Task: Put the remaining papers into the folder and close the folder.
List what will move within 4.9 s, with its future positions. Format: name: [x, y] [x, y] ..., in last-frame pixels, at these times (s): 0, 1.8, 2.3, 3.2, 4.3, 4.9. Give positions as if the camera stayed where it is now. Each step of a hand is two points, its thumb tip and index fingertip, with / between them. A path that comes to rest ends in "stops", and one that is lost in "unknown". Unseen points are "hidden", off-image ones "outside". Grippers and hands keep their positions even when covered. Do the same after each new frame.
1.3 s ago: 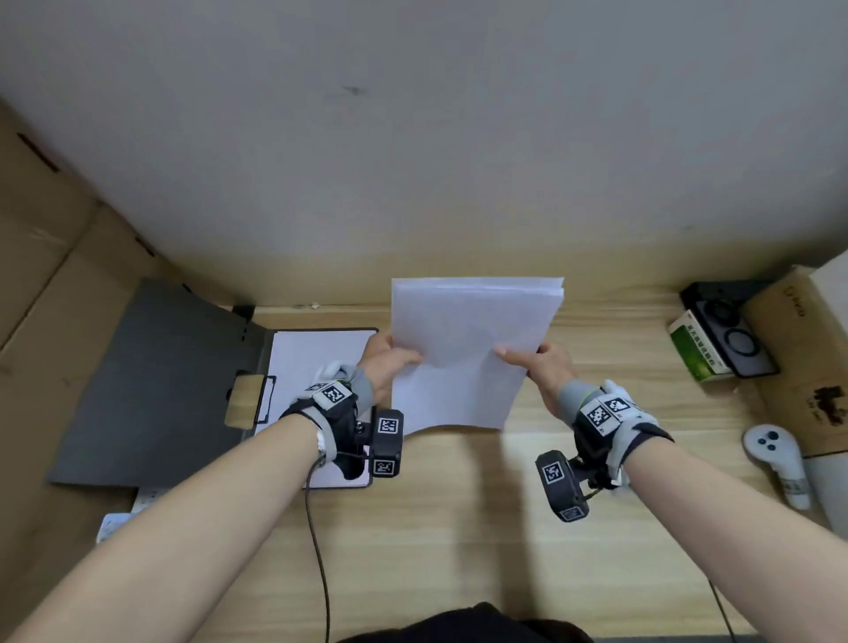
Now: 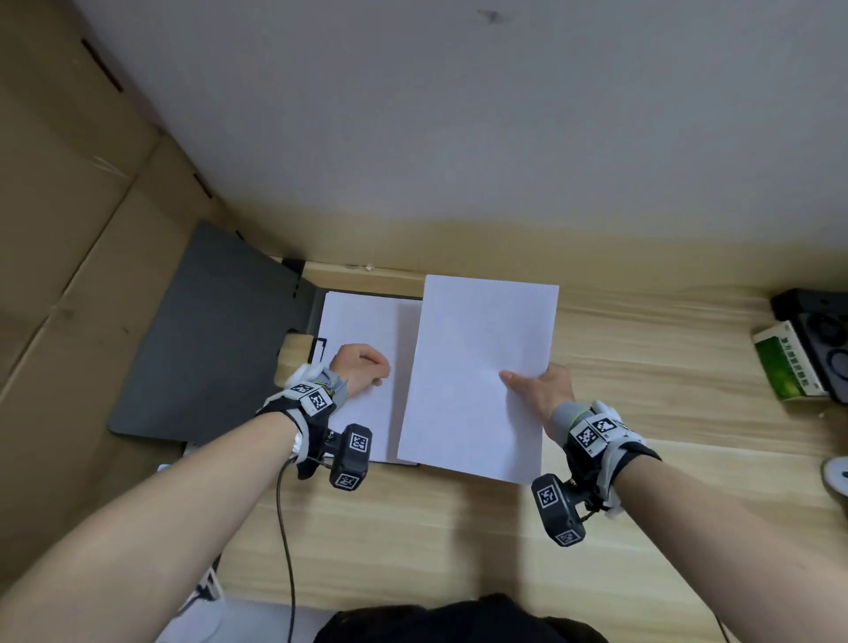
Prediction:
stack of white paper: [480, 377] [482, 412] [480, 413] [483, 413] [507, 419] [514, 423]
left hand: [388, 373]/[388, 369] [403, 401]/[407, 400] [408, 403]/[405, 412] [419, 390]/[416, 400] [427, 390]/[421, 398] [463, 403]/[447, 390]
right hand: [501, 375]/[510, 368] [521, 397]/[539, 385] [525, 397]/[537, 390] [521, 406]/[527, 399] [546, 415]/[553, 410] [552, 416]/[556, 416]

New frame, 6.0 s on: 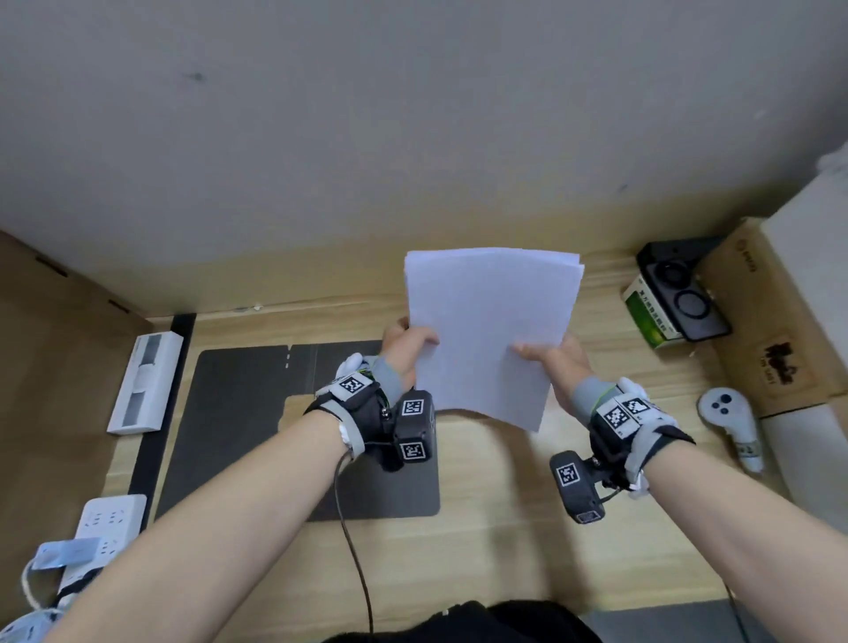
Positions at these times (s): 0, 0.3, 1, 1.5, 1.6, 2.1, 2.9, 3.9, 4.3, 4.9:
stack of white paper: [486, 334] [501, 351] [506, 358] [499, 357] [485, 375] [442, 427] [444, 439] [431, 453] [427, 450] [452, 446]
left hand: [437, 348]/[439, 331] [464, 364]/[464, 340] [468, 371]/[469, 355] [462, 377]/[452, 359] [445, 390]/[436, 371] [351, 445]/[343, 454] [317, 410]/[294, 423] [315, 414]/[301, 418] [316, 410]/[298, 417] [352, 417]/[329, 426]
right hand: [512, 352]/[516, 333] [534, 351]/[543, 332] [530, 374]/[542, 358] [519, 374]/[529, 360] [504, 386]/[512, 373] [413, 431]/[427, 422] [394, 422]/[407, 414] [376, 424]/[407, 424] [387, 418]/[416, 416] [437, 415]/[442, 411]

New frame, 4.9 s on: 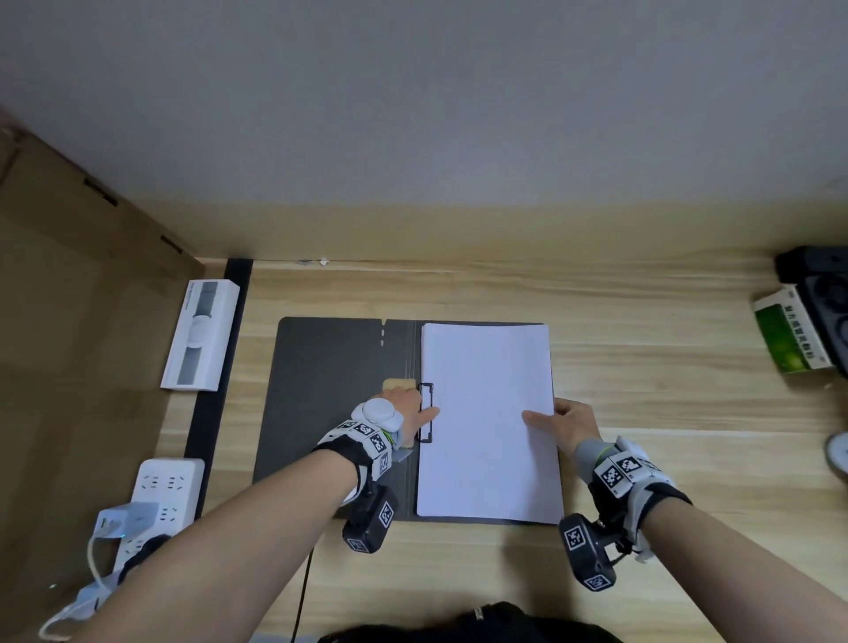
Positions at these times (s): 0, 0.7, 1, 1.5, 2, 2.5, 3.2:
stack of white paper: [488, 420] [546, 382] [546, 382] [546, 382] [546, 382] hidden hidden
dark gray clip folder: [398, 414] [413, 417] [421, 419] [498, 437] [660, 500] [582, 440] [451, 358]
left hand: [430, 408]/[404, 415] [307, 445]/[276, 427] [308, 442]/[281, 449] [392, 440]/[380, 434] [638, 489]/[634, 516] [524, 524]/[517, 501] [405, 436]/[399, 413]
right hand: [525, 418]/[530, 414] [488, 442]/[483, 434] [480, 468]/[468, 453] [554, 487]/[544, 476] [680, 488]/[675, 490] [656, 514]/[650, 488] [503, 431]/[513, 391]

